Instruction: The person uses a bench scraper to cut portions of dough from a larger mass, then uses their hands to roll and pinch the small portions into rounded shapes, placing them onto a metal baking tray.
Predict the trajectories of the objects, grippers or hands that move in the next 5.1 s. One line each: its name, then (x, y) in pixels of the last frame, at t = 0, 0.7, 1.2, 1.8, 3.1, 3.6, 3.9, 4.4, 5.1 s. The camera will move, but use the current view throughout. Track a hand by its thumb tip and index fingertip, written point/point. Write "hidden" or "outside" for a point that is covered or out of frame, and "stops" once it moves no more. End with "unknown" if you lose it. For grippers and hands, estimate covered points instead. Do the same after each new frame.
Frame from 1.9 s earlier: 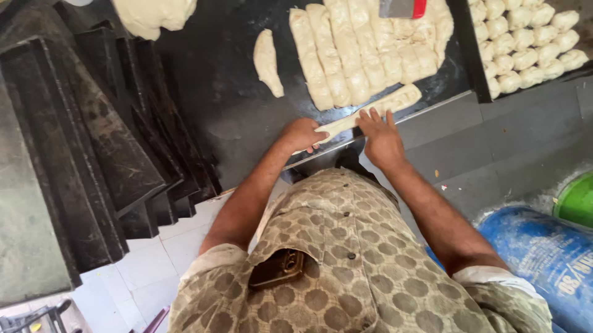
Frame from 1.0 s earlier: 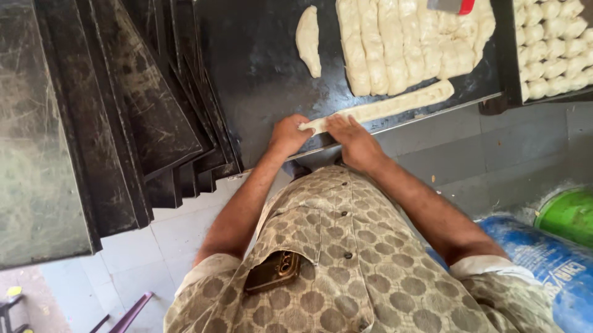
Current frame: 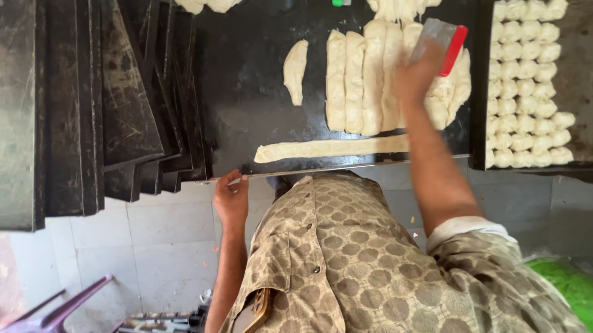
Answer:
red-handled bench scraper: (440, 44) (339, 129) (341, 144) (358, 132) (345, 75) stops
small dough portion: hidden hidden hidden (262, 155) (268, 159) (308, 158) (320, 148) (338, 144) (347, 144)
left hand: (244, 177)/(235, 172) (261, 162)/(253, 155) (269, 163)/(261, 156) (261, 154)/(253, 149) (274, 164)/(265, 154) (306, 162)/(302, 148) (324, 154)/(318, 136) (339, 145)/(338, 136) (341, 146)/(345, 131)
right hand: (398, 54)/(419, 42) (355, 119)/(363, 89) (351, 135)/(355, 113) (363, 135)/(366, 121) (409, 143)/(413, 128) (393, 139)/(392, 134) (399, 137)/(397, 135) (365, 165)/(363, 146) (355, 159)/(354, 154)

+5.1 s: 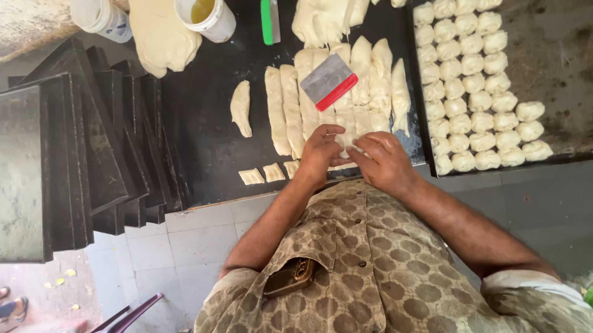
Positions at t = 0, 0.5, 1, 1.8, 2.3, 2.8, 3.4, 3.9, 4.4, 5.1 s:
small dough portion: (345, 142) (355, 141) (358, 146) (361, 144) (362, 138) (475, 102) (510, 84) stops
small dough portion: (251, 176) (251, 176) (251, 176) (251, 176) (251, 176) (251, 176) (251, 176) (266, 176) (290, 144) (321, 151)
left hand: (341, 145)/(343, 131) (350, 147)/(354, 134) (349, 156)/(348, 145) (365, 150)/(362, 130) (360, 141)/(365, 129) (316, 143)/(319, 136) (267, 165)/(255, 159) (266, 177)/(260, 172) (304, 157)/(296, 141) (322, 153)/(323, 141)
right hand: (352, 155)/(350, 151) (356, 143)/(361, 127) (355, 149)/(358, 143) (373, 139)/(376, 135) (370, 149)/(367, 145) (477, 106)/(499, 91) (576, 92)/(580, 88) (390, 117)/(388, 108) (399, 113)/(390, 103) (387, 130)/(388, 129)

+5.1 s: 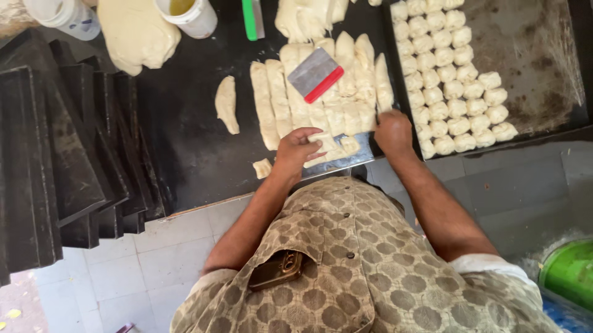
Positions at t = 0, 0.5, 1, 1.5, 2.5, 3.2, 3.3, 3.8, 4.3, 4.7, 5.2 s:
small dough portion: (320, 142) (327, 135) (335, 135) (336, 134) (328, 132) (456, 97) (492, 80) (487, 68) stops
small dough portion: (262, 168) (262, 168) (262, 168) (262, 168) (262, 168) (262, 168) (262, 168) (258, 164) (291, 144) (305, 145) (331, 140)
left hand: (320, 144)/(321, 133) (326, 140)/(328, 130) (337, 137)/(332, 129) (339, 140)/(343, 126) (325, 135)/(328, 123) (286, 143)/(288, 138) (271, 144)/(271, 141) (267, 163)/(252, 159) (292, 145)/(285, 139) (308, 146)/(304, 141) (331, 145)/(327, 135)
right hand: (380, 125)/(381, 124) (339, 141)/(339, 124) (346, 142)/(346, 134) (338, 153)/(343, 137) (334, 151)/(333, 139) (454, 98)/(471, 87) (495, 84)/(513, 77) (520, 79)/(519, 79) (390, 112)/(389, 103) (385, 116)/(384, 103) (377, 108)/(376, 106)

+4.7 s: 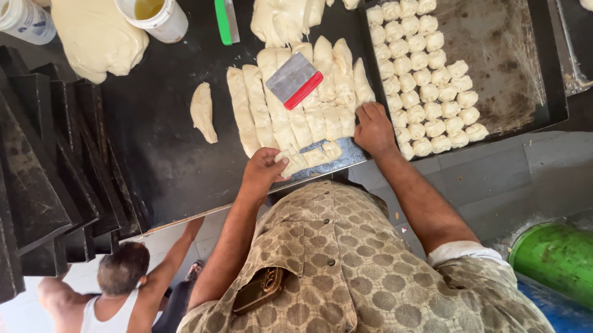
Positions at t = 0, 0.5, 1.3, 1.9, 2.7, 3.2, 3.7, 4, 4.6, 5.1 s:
small dough portion: (283, 159) (309, 151) (302, 153) (318, 147) (318, 140) (451, 57) (448, 49) stops
small dough portion: (263, 175) (263, 175) (263, 175) (263, 175) (263, 175) (262, 175) (262, 174) (271, 169) (283, 153) (293, 153)
left hand: (286, 160)/(281, 154) (309, 157)/(304, 146) (304, 158)/(299, 139) (318, 154)/(319, 137) (312, 146)/(313, 133) (269, 159)/(270, 153) (263, 177)/(249, 172) (274, 173)/(265, 170) (283, 156)/(281, 147) (291, 153)/(287, 146)
right hand: (361, 123)/(358, 110) (352, 114)/(352, 112) (309, 150)/(308, 141) (318, 148)/(324, 127) (320, 152)/(323, 139) (451, 65)/(466, 55) (475, 70)/(473, 70) (389, 113)/(388, 111) (360, 103)/(358, 98) (353, 116)/(350, 113)

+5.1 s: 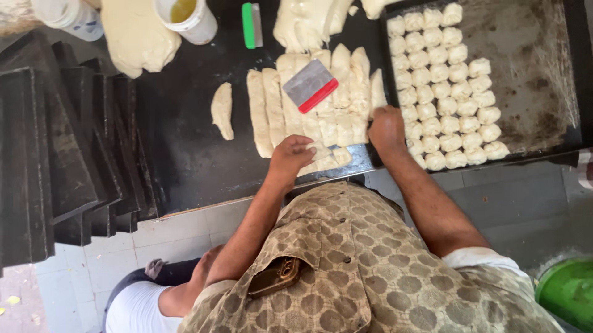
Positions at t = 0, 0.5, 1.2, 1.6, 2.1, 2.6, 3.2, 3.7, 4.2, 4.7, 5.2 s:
small dough portion: (316, 150) (322, 147) (338, 145) (336, 143) (343, 138) (490, 55) (453, 50) stops
small dough portion: (318, 159) (318, 159) (318, 159) (318, 159) (318, 159) (318, 159) (303, 161) (291, 161) (299, 151) (312, 149) (295, 151)
left hand: (314, 150)/(311, 142) (320, 148)/(321, 139) (332, 150)/(336, 135) (333, 151)/(334, 128) (328, 148)/(336, 133) (294, 151)/(292, 146) (302, 170)/(292, 170) (293, 162)/(293, 149) (301, 155)/(298, 147) (307, 151)/(308, 141) (304, 153)/(304, 141)
right hand: (379, 121)/(376, 118) (328, 150)/(325, 135) (343, 155)/(342, 152) (345, 143)/(344, 136) (344, 152)/(348, 141) (489, 63)/(511, 51) (488, 61)/(489, 64) (372, 129)/(372, 122) (373, 108)/(371, 106) (364, 114)/(365, 115) (329, 157)/(329, 154)

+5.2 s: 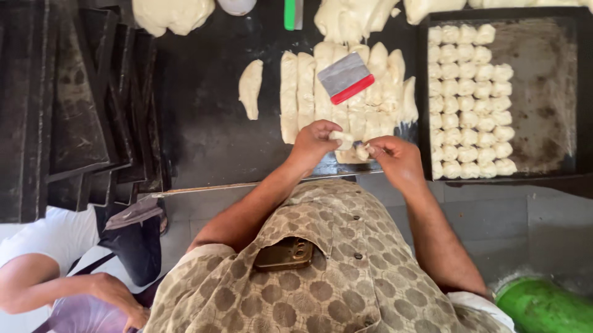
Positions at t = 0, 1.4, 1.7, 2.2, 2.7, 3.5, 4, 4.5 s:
small dough portion: (341, 140) (352, 139) (358, 137) (496, 64) (498, 53) hidden hidden hidden
small dough portion: (346, 156) (346, 156) (346, 156) (346, 156) (346, 156) (333, 145) (309, 138) (328, 137)
left hand: (341, 144)/(342, 132) (354, 140)/(355, 131) (352, 144)/(358, 130) (304, 149)/(306, 139) (298, 142)/(297, 135) (334, 155)/(334, 142) (301, 145)/(296, 129) (328, 141)/(325, 131)
right hand: (368, 151)/(368, 148) (352, 153)/(358, 138) (360, 146)/(363, 131) (498, 72)/(517, 63) (518, 67)/(517, 64) (339, 149)/(338, 142) (397, 109)/(394, 101) (389, 121)/(392, 118)

